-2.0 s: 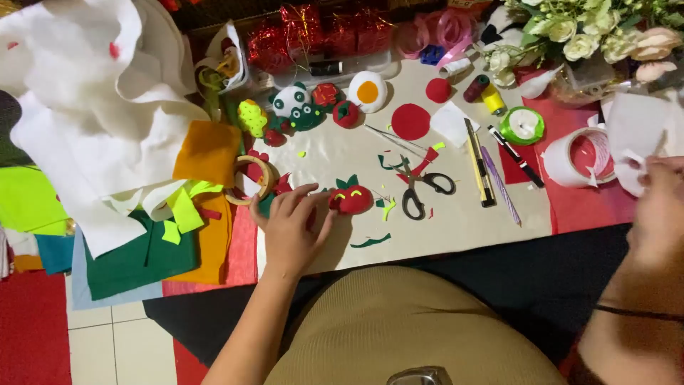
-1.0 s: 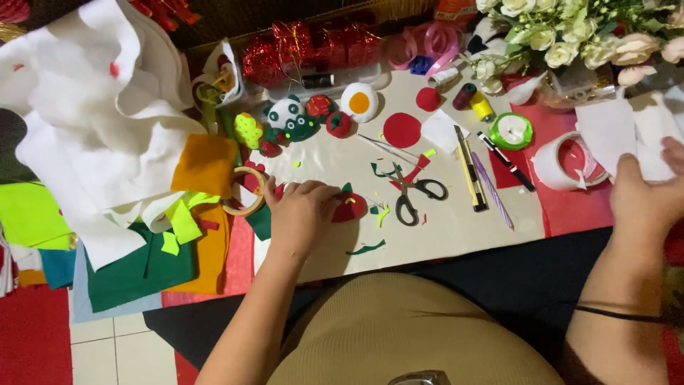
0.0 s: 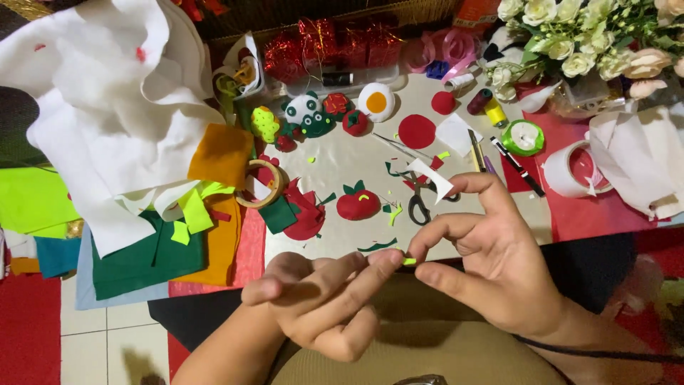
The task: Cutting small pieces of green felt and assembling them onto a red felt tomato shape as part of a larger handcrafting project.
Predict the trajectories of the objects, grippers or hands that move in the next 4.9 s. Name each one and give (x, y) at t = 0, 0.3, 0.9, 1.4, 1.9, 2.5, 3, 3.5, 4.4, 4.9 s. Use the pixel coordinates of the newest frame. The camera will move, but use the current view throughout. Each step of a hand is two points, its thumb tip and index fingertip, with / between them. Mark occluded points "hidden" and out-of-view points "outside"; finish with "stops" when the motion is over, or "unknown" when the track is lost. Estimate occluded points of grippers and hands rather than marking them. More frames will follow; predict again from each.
small curved neon green felt piece: (409, 261) (407, 262) (405, 254) (380, 282) (389, 295) (383, 312) (380, 268) (418, 279) (423, 262) (429, 232)
small piece of white tape: (432, 178) (445, 176) (445, 187) (441, 237) (419, 246) (427, 264) (411, 219) (386, 214) (355, 214) (350, 203)
left hand: (366, 291)/(360, 317) (385, 275)/(368, 292) (396, 265)/(395, 253) (370, 280)/(367, 271) (375, 306)/(371, 291) (364, 323)/(367, 309) (372, 277)/(366, 267) (405, 279)/(403, 269) (409, 270)/(406, 262) (403, 256)/(406, 236)
right hand: (428, 277)/(446, 190) (429, 277)/(461, 186) (424, 264)/(463, 202) (442, 257)/(466, 240) (437, 271)/(442, 245) (460, 257)/(443, 230) (424, 247)/(427, 243) (408, 254)/(427, 242) (454, 274)/(443, 265) (445, 250)/(445, 248)

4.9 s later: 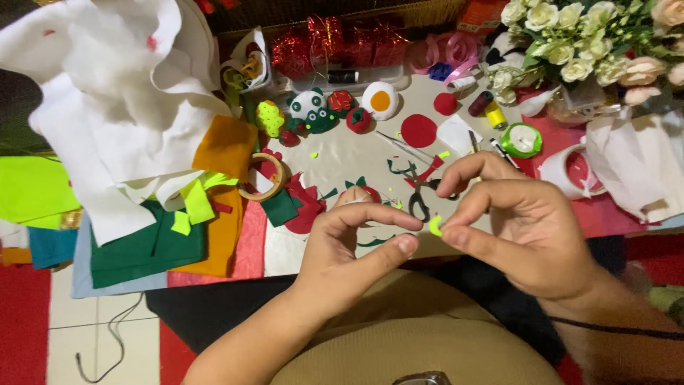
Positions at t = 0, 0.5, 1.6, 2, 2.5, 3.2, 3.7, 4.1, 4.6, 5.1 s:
small curved neon green felt piece: (435, 225) (419, 230) (428, 229) (436, 225) (426, 259) (451, 237) (429, 228) (426, 223) (422, 225) (429, 230)
small piece of white tape: (358, 197) (355, 194) (347, 199) (351, 217) (390, 268) (410, 220) (423, 216) (423, 218) (423, 220) (428, 233)
left hand: (409, 249)/(412, 230) (410, 249)/(405, 242) (414, 249)/(410, 238) (362, 245)/(383, 170) (382, 253)/(367, 160) (391, 240)/(393, 231) (403, 240)/(406, 227) (407, 242)/(411, 226) (408, 245)/(417, 229) (418, 261)/(421, 236)
right hand: (450, 244)/(450, 241) (442, 247)/(434, 241) (447, 236)/(446, 238) (453, 229)/(452, 227) (441, 255)/(440, 263) (466, 230)/(462, 238) (452, 236)/(455, 233) (445, 234)/(451, 234) (441, 234)/(452, 232) (435, 238)/(454, 230)

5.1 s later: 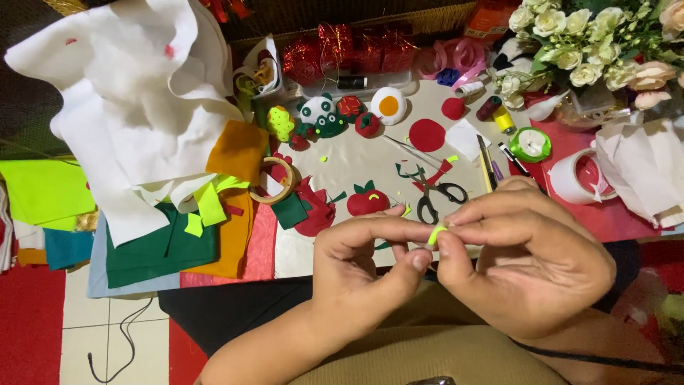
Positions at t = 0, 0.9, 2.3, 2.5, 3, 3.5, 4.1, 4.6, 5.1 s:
small curved neon green felt piece: (435, 234) (432, 237) (436, 246) (432, 247) (434, 246) (430, 249) (415, 221) (405, 220) (439, 215)
small piece of white tape: (434, 236) (427, 238) (427, 250) (422, 249) (426, 250) (414, 255) (404, 223) (386, 217) (416, 213)
black-handled scissors: (429, 191) (429, 191) (429, 191) (429, 191) (429, 191) (429, 191) (429, 193) (429, 194) (495, 262)
left hand: (424, 265)/(427, 240) (419, 251)/(414, 243) (421, 271)/(420, 253) (419, 268)/(418, 253) (422, 271)/(420, 254) (420, 269)/(416, 259) (417, 239)/(413, 224) (403, 237)/(403, 222) (430, 232)/(434, 222)
right hand: (441, 242)/(460, 234) (448, 261)/(475, 244) (448, 262)/(487, 250) (466, 275)/(498, 239) (461, 257)/(514, 239) (456, 257)/(497, 212) (462, 236)/(489, 203) (431, 219)/(454, 200) (468, 302)/(467, 237)

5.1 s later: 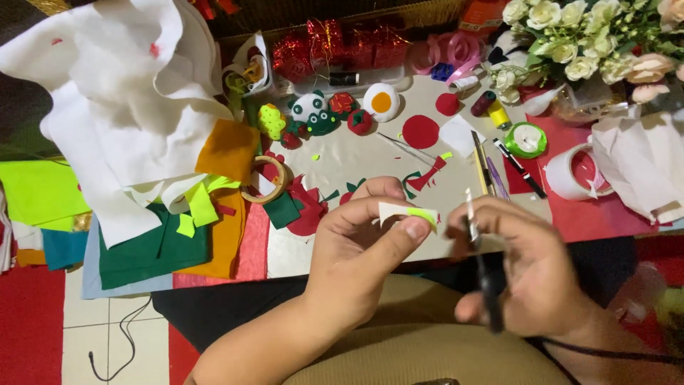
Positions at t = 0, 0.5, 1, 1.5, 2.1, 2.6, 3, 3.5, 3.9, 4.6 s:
small curved neon green felt piece: (423, 215) (427, 218) (427, 217) (429, 219) (449, 232) (448, 244) (452, 255) (451, 261) (455, 282) (449, 236)
small piece of white tape: (400, 213) (402, 218) (402, 217) (404, 220) (421, 228) (422, 235) (425, 242) (428, 245) (438, 264) (462, 230)
black-handled scissors: (481, 262) (462, 274) (458, 271) (462, 269) (482, 277) (494, 280) (506, 282) (539, 266) (514, 230) (603, 237)
left hand: (414, 232)/(418, 222) (419, 238)/(422, 225) (422, 237)/(422, 226) (424, 241)/(420, 226) (438, 256)/(430, 243) (435, 267)/(420, 252) (439, 272)/(424, 265) (437, 278)/(430, 267) (440, 291)/(430, 275) (445, 266)/(445, 232)
right hand: (455, 302)/(455, 235) (435, 330)/(435, 264) (433, 322)/(435, 266) (437, 322)/(458, 285) (462, 331)/(482, 290) (474, 340)/(507, 298) (499, 344)/(532, 302) (542, 317)/(516, 254) (457, 277)/(486, 208) (500, 229)/(562, 201)

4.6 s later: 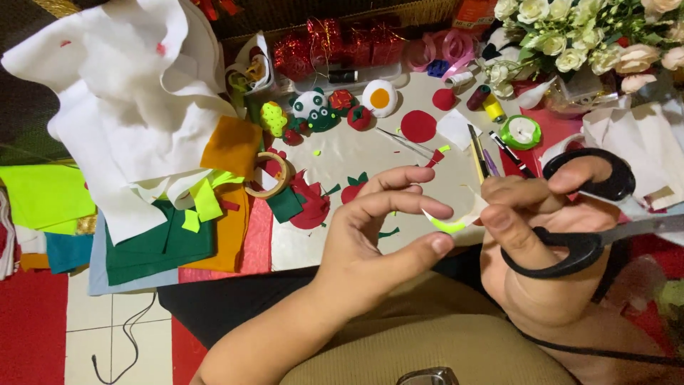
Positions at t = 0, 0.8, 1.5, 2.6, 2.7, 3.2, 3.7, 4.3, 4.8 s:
small curved neon green felt piece: (448, 226) (414, 216) (418, 210) (445, 227) (456, 240) (477, 270) (418, 227) (407, 224) (403, 225)
small piece of white tape: (460, 219) (450, 208) hidden (459, 204) (469, 210) (499, 218) hidden hidden hidden
black-handled scissors: (596, 221) (485, 271) (482, 260) (592, 218) (561, 209) (575, 198) (642, 212) (611, 201) (611, 198)
left hand: (444, 254)/(444, 220) (425, 236)/(423, 221) (423, 228)/(421, 219) (440, 240)/(440, 233) (450, 252)/(451, 247) (464, 285)/(469, 272) (418, 241)/(419, 236) (406, 238)/(406, 233) (403, 239)/(404, 233)
right hand: (497, 217)/(556, 189) (456, 315)/(490, 275) (449, 294)/(487, 273) (504, 256)/(531, 200) (487, 240)/(536, 183) (526, 222)/(550, 182) (609, 203)/(639, 200) (578, 188)/(605, 199) (580, 186)/(605, 196)

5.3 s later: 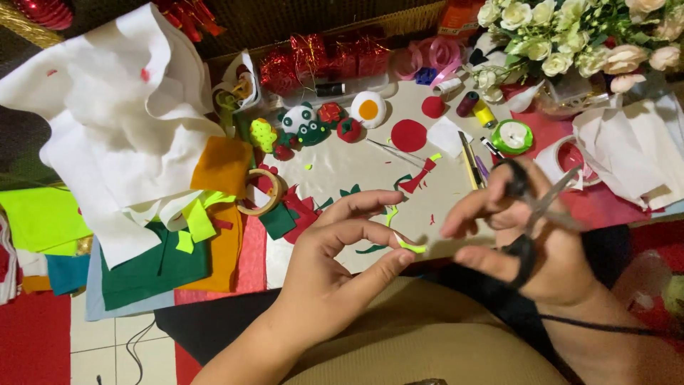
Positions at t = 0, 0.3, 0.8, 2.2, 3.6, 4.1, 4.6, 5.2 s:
small curved neon green felt piece: (410, 246) (409, 247) (386, 224) (389, 218) (405, 233) (403, 248) (412, 229) (403, 255)
black-handled scissors: (529, 217) (506, 225) (469, 230) (420, 252) (439, 224) (437, 229) (463, 208) (471, 266)
left hand: (404, 263)/(404, 253) (403, 266)/(400, 252) (388, 243)/(382, 234) (389, 235)/(388, 224) (397, 257)/(392, 238) (387, 257)/(387, 245) (385, 253)/(388, 239) (388, 275)/(385, 267)
right hand: (464, 256)/(496, 198) (434, 258)/(475, 201) (425, 283)/(424, 220) (388, 292)/(412, 261) (420, 247)/(421, 242) (417, 256)/(420, 252) (428, 246)/(430, 241) (439, 306)/(461, 280)

